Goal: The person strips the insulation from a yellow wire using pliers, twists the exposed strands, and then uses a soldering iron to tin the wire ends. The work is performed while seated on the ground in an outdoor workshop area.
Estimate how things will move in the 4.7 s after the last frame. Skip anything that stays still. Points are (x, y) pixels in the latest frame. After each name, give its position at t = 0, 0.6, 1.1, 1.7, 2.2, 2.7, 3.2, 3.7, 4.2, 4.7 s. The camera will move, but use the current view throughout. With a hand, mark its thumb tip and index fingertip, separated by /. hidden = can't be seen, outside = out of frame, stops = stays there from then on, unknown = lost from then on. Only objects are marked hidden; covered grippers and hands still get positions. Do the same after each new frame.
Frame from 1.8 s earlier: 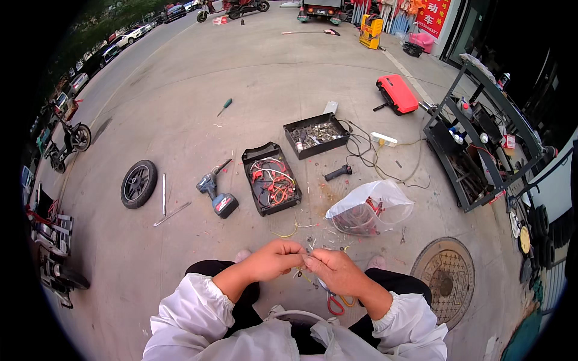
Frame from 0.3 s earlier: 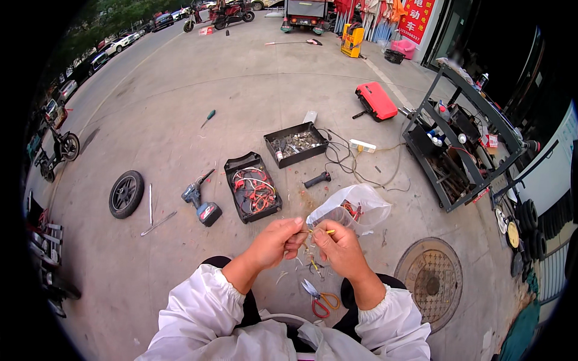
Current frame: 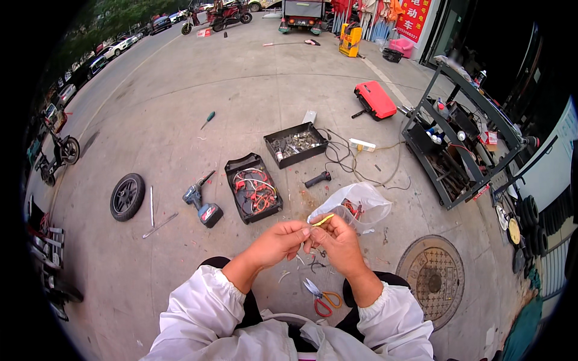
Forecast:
yellow wire: (315, 225) (334, 212) (306, 220) (275, 215) (274, 224) (272, 218) (261, 200) (294, 196) (315, 172) (326, 177)
pliers with teal and black handles: hidden hidden hidden hidden hidden hidden hidden (506, 132) (433, 154) (353, 197)
left hand: (309, 228)/(313, 242) (328, 226)/(330, 226) (298, 208)/(300, 218) (271, 197)/(274, 202) (265, 200)/(268, 206) (257, 202)/(260, 207) (257, 202)/(260, 208) (286, 190)/(290, 196) (306, 173)/(312, 176) (320, 178)/(328, 181)
right hand: (316, 226)/(310, 227) (332, 212)/(326, 221) (450, 183)/(451, 188) (523, 139)/(524, 136) (515, 137)/(512, 130) (514, 129)/(515, 127) (523, 127)/(523, 126) (506, 139)/(502, 143) (447, 172)/(420, 151) (368, 213)/(349, 213)

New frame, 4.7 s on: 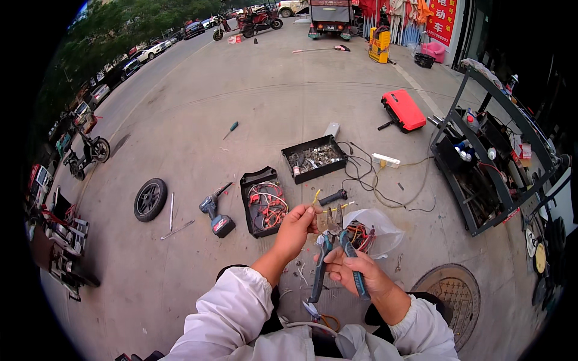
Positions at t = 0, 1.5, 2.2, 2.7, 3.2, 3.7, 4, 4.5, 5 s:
yellow wire: (318, 208) (313, 203) (309, 198) (312, 201) (310, 203) (315, 203) (306, 202) stops
pliers with teal and black handles: (335, 237) (332, 229) (332, 224) (332, 222) (331, 228) (330, 231) (327, 229) (328, 231) (339, 222)
left hand: (312, 208)/(321, 212) (321, 217)/(303, 226) (310, 208)/(311, 220) (306, 207)/(314, 213) (303, 208)/(309, 213) (305, 210)/(312, 216) (305, 211)/(308, 219) (315, 213)/(293, 225) (316, 207)/(317, 216)
right hand: (348, 257)/(329, 254) (337, 251)/(350, 248) (336, 246)/(344, 242) (344, 252)/(347, 242) (343, 261)/(341, 242) (338, 262)/(340, 242) (336, 254)/(343, 244) (331, 255)/(342, 247) (347, 251)/(348, 241)

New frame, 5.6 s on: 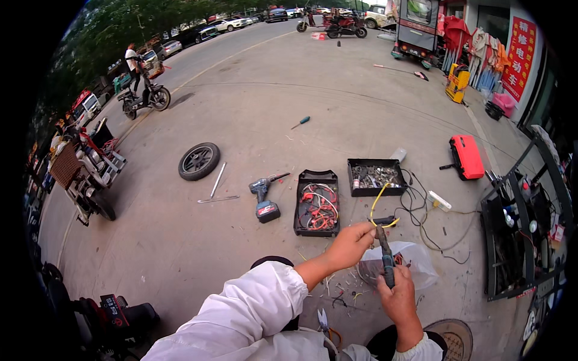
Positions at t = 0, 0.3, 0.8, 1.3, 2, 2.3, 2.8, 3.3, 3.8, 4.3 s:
left hand: (374, 233)/(374, 238) (376, 233)/(374, 236) (385, 234)/(362, 241) (379, 227)/(374, 238) (372, 231)/(372, 235) (374, 230)/(375, 236) (376, 229)/(372, 238) (385, 232)/(358, 240) (376, 224)/(379, 233) (372, 224)/(376, 233)

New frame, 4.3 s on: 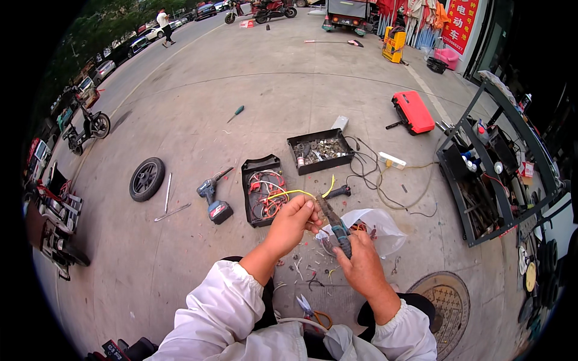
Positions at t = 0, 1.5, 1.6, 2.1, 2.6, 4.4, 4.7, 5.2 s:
yellow wire: (312, 196) (316, 197) (319, 193) (320, 195) (321, 201) (307, 222) (311, 223) (304, 226)
pliers with teal and black handles: (337, 225) (341, 220) (345, 218) (343, 224) (339, 226) (334, 261) (341, 251) (334, 247)
left hand: (312, 202)/(319, 210) (329, 204)/(309, 219) (327, 203)/(315, 217) (317, 201)/(324, 211) (315, 207)/(320, 211) (304, 199)/(312, 208) (307, 202)/(315, 211) (310, 210)/(314, 223)
right hand: (337, 252)/(347, 240) (339, 246)/(351, 239) (343, 244)/(353, 237) (347, 250)/(349, 239) (341, 250)/(354, 241) (355, 290)/(339, 276) (356, 289)/(340, 270) (350, 289)/(332, 272)

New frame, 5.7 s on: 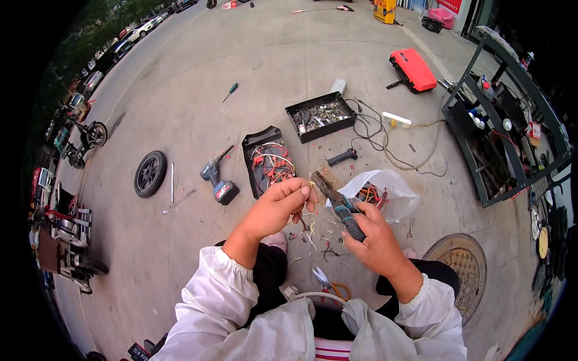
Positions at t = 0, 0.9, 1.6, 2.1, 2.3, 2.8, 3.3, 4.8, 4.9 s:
yellow wire: (308, 191) (304, 189) (298, 185) (319, 206) (331, 230) (327, 232) (332, 213) (308, 190) (308, 190)
pliers with teal and black handles: (340, 203) (334, 205) (326, 205) (361, 180) (328, 208) (327, 208) (350, 185) (346, 204) (349, 207)
left hand: (307, 188)/(313, 202) (315, 191)/(296, 200) (314, 189)/(283, 200) (318, 221)/(315, 225) (323, 243)/(326, 243) (321, 232)/(325, 229) (326, 213)/(328, 214) (305, 193)/(303, 194) (304, 193)/(302, 195)
right hand: (348, 235)/(351, 220) (339, 231)/(351, 222) (331, 231)/(341, 223) (352, 217)/(351, 205) (343, 231)/(338, 221) (342, 231)/(345, 220) (337, 221)/(343, 209) (366, 234)/(367, 220) (367, 237)/(366, 221)

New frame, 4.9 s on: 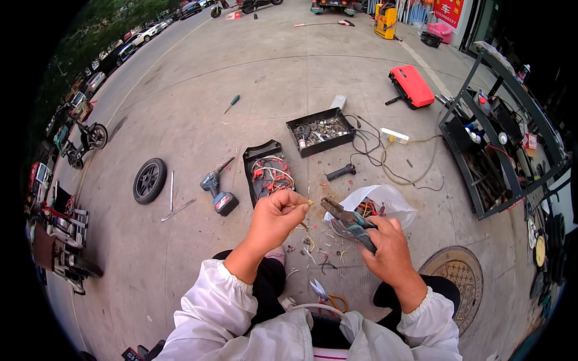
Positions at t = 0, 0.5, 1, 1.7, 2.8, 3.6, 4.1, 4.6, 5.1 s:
yellow wire: (310, 203) (316, 212) (313, 215) (314, 212) (312, 198) (310, 200) (309, 201) (322, 207) (336, 218)
pliers with teal and black handles: (349, 220) (349, 224) (347, 226) (343, 228) (342, 224) (336, 220) (336, 222) (372, 191) (353, 195)
left hand: (306, 206)/(305, 208) (313, 215)/(311, 217) (310, 218)/(311, 218) (326, 218)/(302, 221) (314, 209)/(310, 212) (325, 206)/(298, 216) (324, 205)/(297, 219) (320, 215)/(321, 222) (327, 222)/(329, 219)
right hand: (366, 249)/(365, 233) (368, 253)/(365, 232) (361, 250)/(369, 237) (344, 247)/(358, 242) (352, 250)/(355, 240) (340, 243)/(353, 238) (338, 244)/(351, 239) (352, 227)/(354, 213) (346, 227)/(351, 218)

